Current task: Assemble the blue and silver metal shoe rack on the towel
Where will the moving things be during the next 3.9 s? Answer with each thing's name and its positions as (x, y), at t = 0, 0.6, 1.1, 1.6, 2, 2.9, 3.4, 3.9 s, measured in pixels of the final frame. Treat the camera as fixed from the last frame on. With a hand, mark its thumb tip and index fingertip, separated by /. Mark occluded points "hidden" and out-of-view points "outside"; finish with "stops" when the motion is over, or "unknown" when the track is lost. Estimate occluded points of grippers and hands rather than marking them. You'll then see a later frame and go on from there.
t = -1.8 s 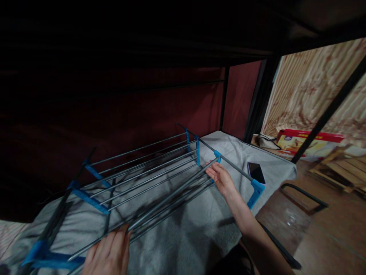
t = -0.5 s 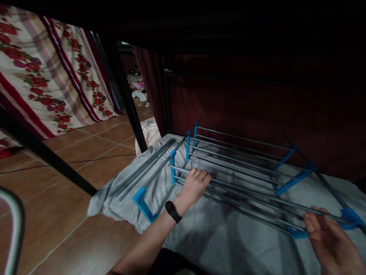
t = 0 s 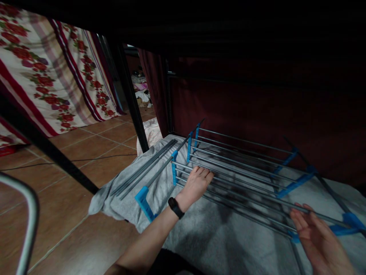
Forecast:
silver metal rod: (247, 191) (247, 189) (248, 190) (248, 190) (246, 190) (245, 182) stops
left hand: (210, 178)/(210, 179) (210, 178)/(211, 179) (209, 180)/(211, 180) (198, 183)/(202, 171) (167, 167)/(167, 155) (171, 167)/(180, 157) (169, 166)/(179, 154) (173, 164)/(176, 150)
right hand: (307, 213)/(306, 211) (262, 202)/(256, 199) (246, 195)/(244, 186) (248, 197)/(244, 188) (248, 198)/(244, 188) (250, 192)/(245, 182) stops

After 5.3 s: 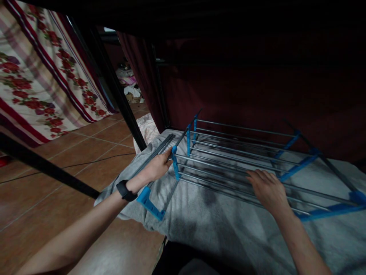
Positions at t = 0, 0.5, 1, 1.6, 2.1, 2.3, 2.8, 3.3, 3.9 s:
right hand: (248, 178)/(247, 174) (244, 194)/(237, 182) (234, 184)/(232, 179) stops

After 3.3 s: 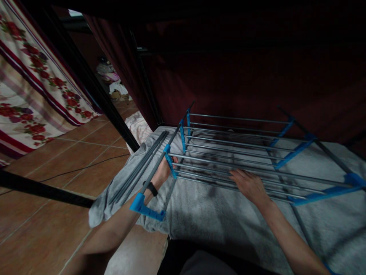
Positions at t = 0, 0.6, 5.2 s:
left hand: (171, 155)/(175, 163) (171, 155)/(176, 164) (187, 118)/(188, 122)
right hand: (232, 178)/(230, 174) (232, 178)/(230, 175) (230, 134)/(230, 135)

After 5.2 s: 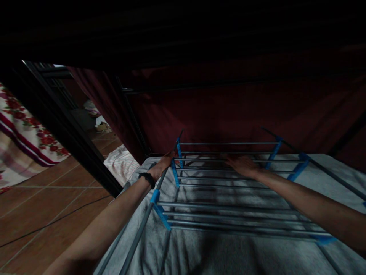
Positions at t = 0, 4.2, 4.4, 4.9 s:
right hand: (226, 162)/(226, 162) (215, 164)/(215, 161) stops

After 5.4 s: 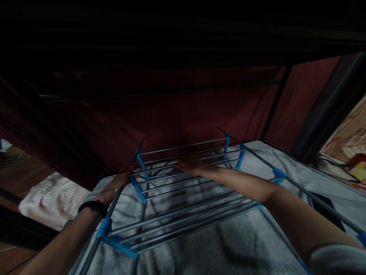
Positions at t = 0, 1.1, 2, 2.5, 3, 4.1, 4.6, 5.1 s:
blue and silver shoe rack: (192, 191) (191, 191) (195, 196) (199, 199) stops
right hand: (175, 167)/(177, 163) (175, 167)/(176, 166) outside/(209, 259) outside/(212, 261) outside/(214, 261) outside/(214, 263) outside/(236, 266) (272, 254)/(272, 252)

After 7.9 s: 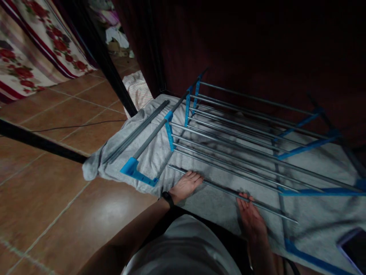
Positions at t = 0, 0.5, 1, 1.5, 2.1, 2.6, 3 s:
silver metal rod: (226, 189) (221, 187) stops

